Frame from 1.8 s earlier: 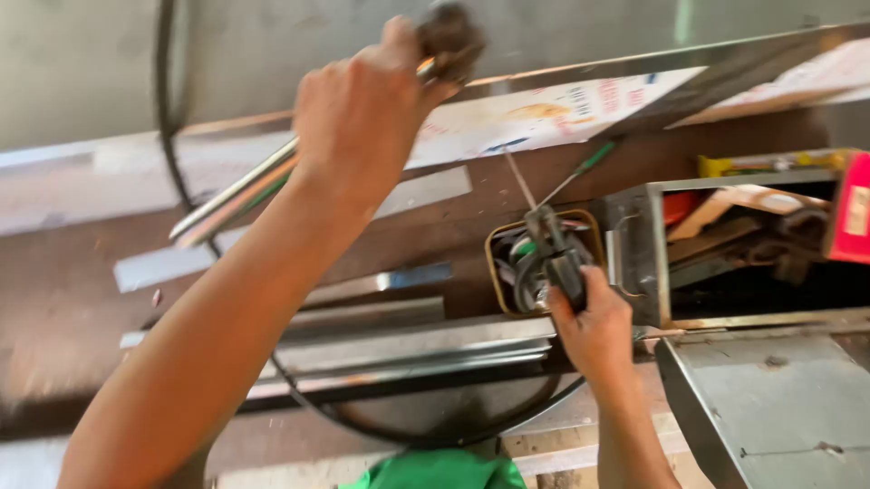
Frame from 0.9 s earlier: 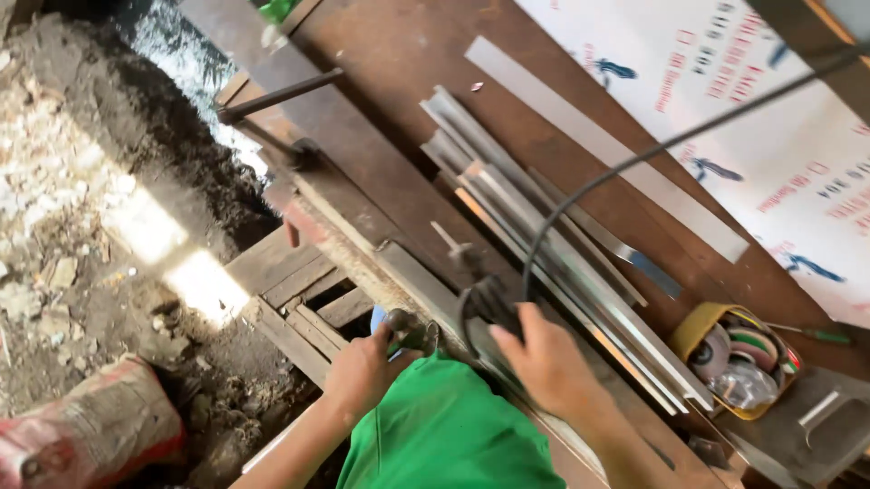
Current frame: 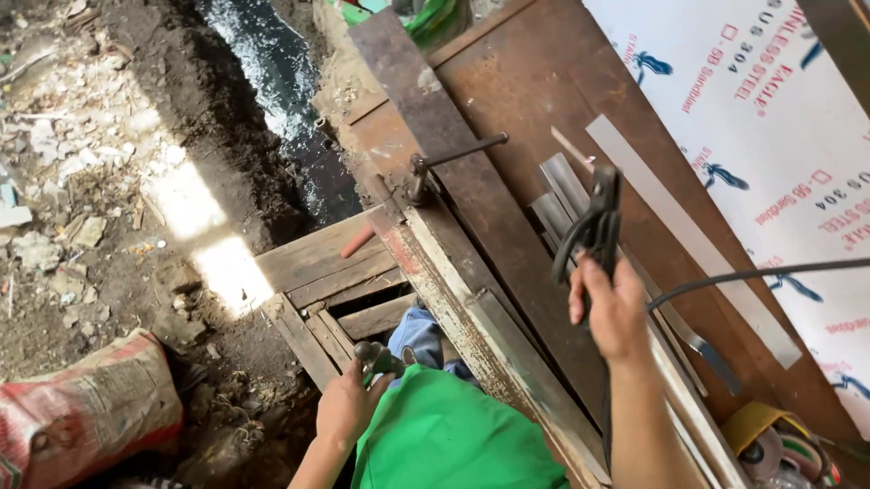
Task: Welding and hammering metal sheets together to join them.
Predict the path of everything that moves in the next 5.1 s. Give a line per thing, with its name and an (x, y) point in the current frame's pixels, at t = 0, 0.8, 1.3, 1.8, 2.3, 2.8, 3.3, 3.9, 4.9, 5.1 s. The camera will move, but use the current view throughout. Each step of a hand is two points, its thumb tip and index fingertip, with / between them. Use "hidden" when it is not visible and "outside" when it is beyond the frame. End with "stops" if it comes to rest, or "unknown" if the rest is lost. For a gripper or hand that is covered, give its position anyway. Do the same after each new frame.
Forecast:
ball-peen hammer with steel handle: (353, 391) (378, 385) (388, 389) (392, 391) (395, 389) (395, 389) (396, 393) (394, 391) (390, 395) (393, 401)
black welding electrode holder with rod and cable: (598, 231) (378, 117) (381, 122) (381, 126) (368, 149) (369, 113) (361, 150) (361, 159) (374, 159) (370, 159)
left hand: (391, 375)/(365, 365) (406, 363)/(383, 354) (419, 369)/(398, 358) (422, 371)/(399, 360) (425, 371)/(404, 361) (424, 373)/(400, 363) (423, 375)/(403, 367) (423, 371)/(402, 359) (419, 378)/(399, 363) (421, 383)/(399, 373)
right hand: (588, 261)/(578, 260) (380, 127)/(411, 140) (382, 130)/(409, 144) (387, 138)/(413, 131) (375, 161)/(400, 142) (376, 127)/(404, 123) (371, 164)/(393, 145) (374, 175)/(391, 153) (381, 172)/(400, 153) (383, 175)/(403, 158)

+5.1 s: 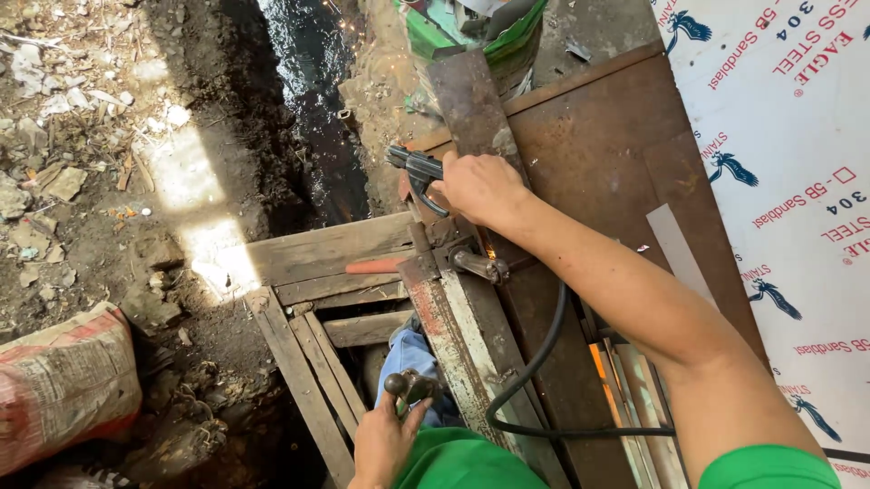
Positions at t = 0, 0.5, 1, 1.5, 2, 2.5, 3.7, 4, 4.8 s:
ball-peen hammer with steel handle: (393, 416) (386, 414) (383, 413) (403, 382) outside outside outside outside outside
black welding electrode holder with rod and cable: (426, 168) (424, 165) (425, 161) (825, 274) outside outside outside outside outside
left hand: (425, 403)/(401, 386) (419, 400)/(399, 383) (416, 400)/(394, 382) (436, 376)/(414, 349) outside outside outside outside outside
right hand: (435, 188)/(460, 174) (434, 182)/(460, 171) (434, 180)/(457, 163) (825, 308)/(756, 300) outside outside outside outside outside

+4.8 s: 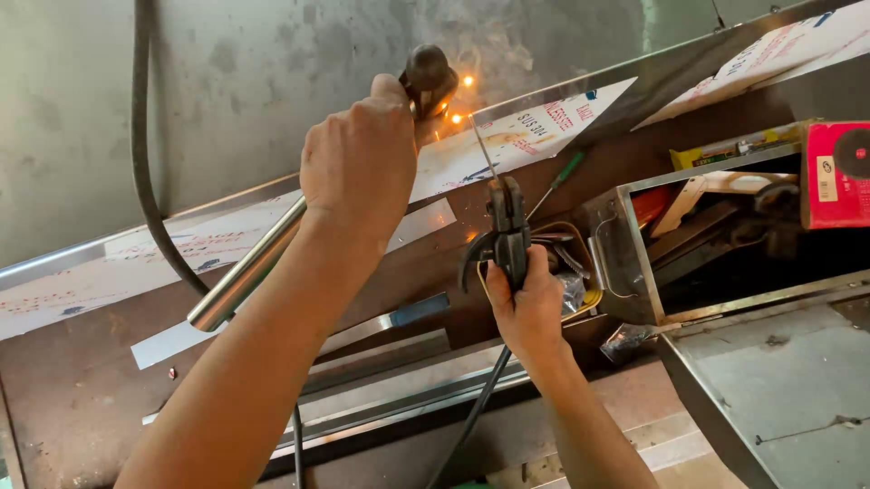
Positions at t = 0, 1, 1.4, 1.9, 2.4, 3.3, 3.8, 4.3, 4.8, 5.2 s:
ball-peen hammer with steel handle: (353, 160) (340, 168) (351, 158) (360, 182) outside (258, 438) (291, 387) stops
black welding electrode holder with rod and cable: (508, 238) (542, 257) (546, 269) (547, 264) (557, 282) (546, 315) (521, 325) (565, 341) (498, 304) (483, 295)
left hand: (414, 118)/(382, 123) (428, 106)/(384, 110) (431, 100)/(383, 103) (439, 115)/(396, 117) (141, 281)/(93, 263) (325, 372)/(312, 366) (261, 361)/(242, 361) (245, 210)/(233, 151) (242, 199)/(242, 157) (241, 189)/(233, 148)
right hand: (492, 262)/(511, 259) (516, 282)/(529, 285) (522, 294)/(535, 299) (520, 294)/(532, 292) (530, 305)/(539, 307) (517, 341)/(523, 323) (496, 351)/(503, 346) (539, 356)/(548, 359) (472, 319)/(483, 327) (461, 314)/(472, 323)

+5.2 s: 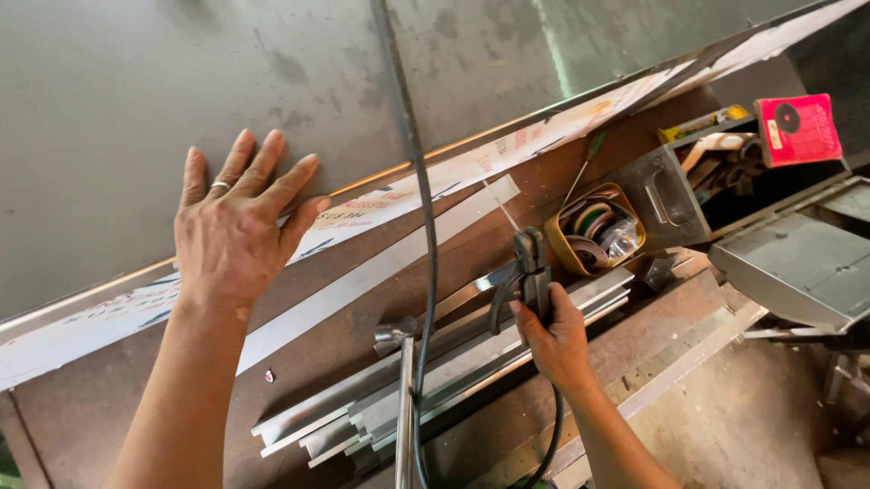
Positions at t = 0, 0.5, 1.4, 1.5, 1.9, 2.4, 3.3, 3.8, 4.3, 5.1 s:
black welding electrode holder with rod and cable: (533, 281) (528, 274) (519, 252) (516, 248) (510, 249) (497, 253) (485, 254) stops
left hand: (325, 202)/(311, 161) (328, 200)/(309, 167) (424, 119)/(416, 113) (421, 125)/(415, 118) (398, 177)/(405, 148) (408, 162)/(406, 158) (413, 167)/(415, 160) (410, 169)/(413, 162) (407, 183)/(411, 168) (412, 170)/(407, 169)
right hand: (517, 303)/(527, 310) (508, 294)/(517, 298) (501, 279)/(502, 276) (498, 276)/(500, 279) (510, 282)/(513, 257) (497, 289)/(500, 252) (482, 286)/(491, 247) (480, 286)/(489, 249) (482, 284)/(494, 244) (481, 292)/(489, 257)

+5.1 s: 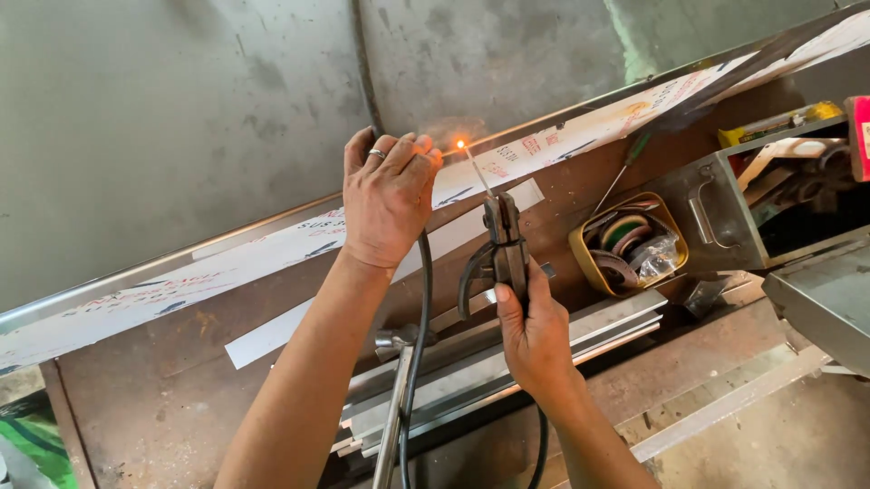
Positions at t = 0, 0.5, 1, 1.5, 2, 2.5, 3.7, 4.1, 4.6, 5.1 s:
ball-peen hammer with steel handle: (397, 403) (397, 403) (397, 403) (397, 403) (363, 368) (404, 292) (350, 321) (339, 368) (370, 410) (370, 410)
black welding electrode holder with rod and cable: (507, 253) (507, 251) (511, 253) (543, 260) (570, 274) (588, 285) (592, 277) (534, 297) (511, 292) (502, 293)
left hand: (437, 157)/(431, 155) (427, 183)/(430, 178) (432, 164)/(429, 154) (410, 152)/(408, 147) (391, 341)/(384, 332) (419, 267)/(408, 239) (364, 289)/(341, 254) (349, 339)/(339, 308) (324, 229)/(287, 213) (347, 194)/(337, 169)
right hand: (500, 288)/(515, 251) (503, 285)/(519, 244) (500, 288)/(506, 258) (525, 296)/(525, 281) (559, 314)/(553, 302) (582, 317)/(573, 307) (588, 309)/(576, 297) (535, 328)/(530, 302) (514, 331)/(505, 304) (507, 332)/(499, 302)

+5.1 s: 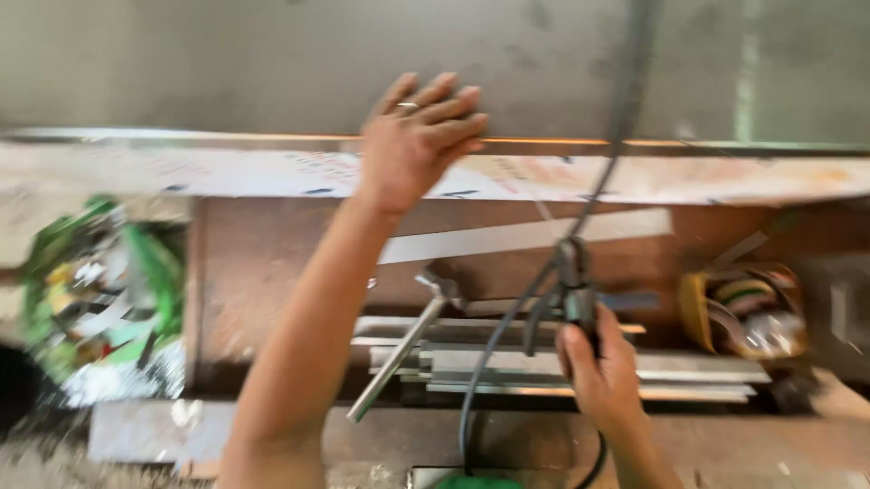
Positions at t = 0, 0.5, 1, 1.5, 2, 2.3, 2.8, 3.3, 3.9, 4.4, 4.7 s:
black welding electrode holder with rod and cable: (575, 295) (560, 289) (580, 292) (583, 285) (587, 282) (566, 277) (551, 271) (522, 186) (506, 141) (529, 117) (552, 221)
left hand: (476, 145)/(476, 120) (470, 147)/(466, 110) (464, 132)/(414, 85) (472, 142)/(419, 69) (484, 154)/(430, 94) (473, 157)/(455, 99) (434, 156)/(427, 140) (419, 157)/(415, 145) (445, 168)/(437, 155) (444, 160)/(436, 145) (430, 153)/(424, 143)
right hand: (566, 332)/(567, 302) (554, 319)/(549, 305) (571, 323)/(567, 313) (575, 311)/(571, 301) (578, 320)/(573, 300) (559, 309)/(556, 282) (541, 308)/(542, 273) (506, 217)/(518, 182) (484, 170)/(520, 142) (484, 155)/(524, 140) (529, 251)/(561, 231)

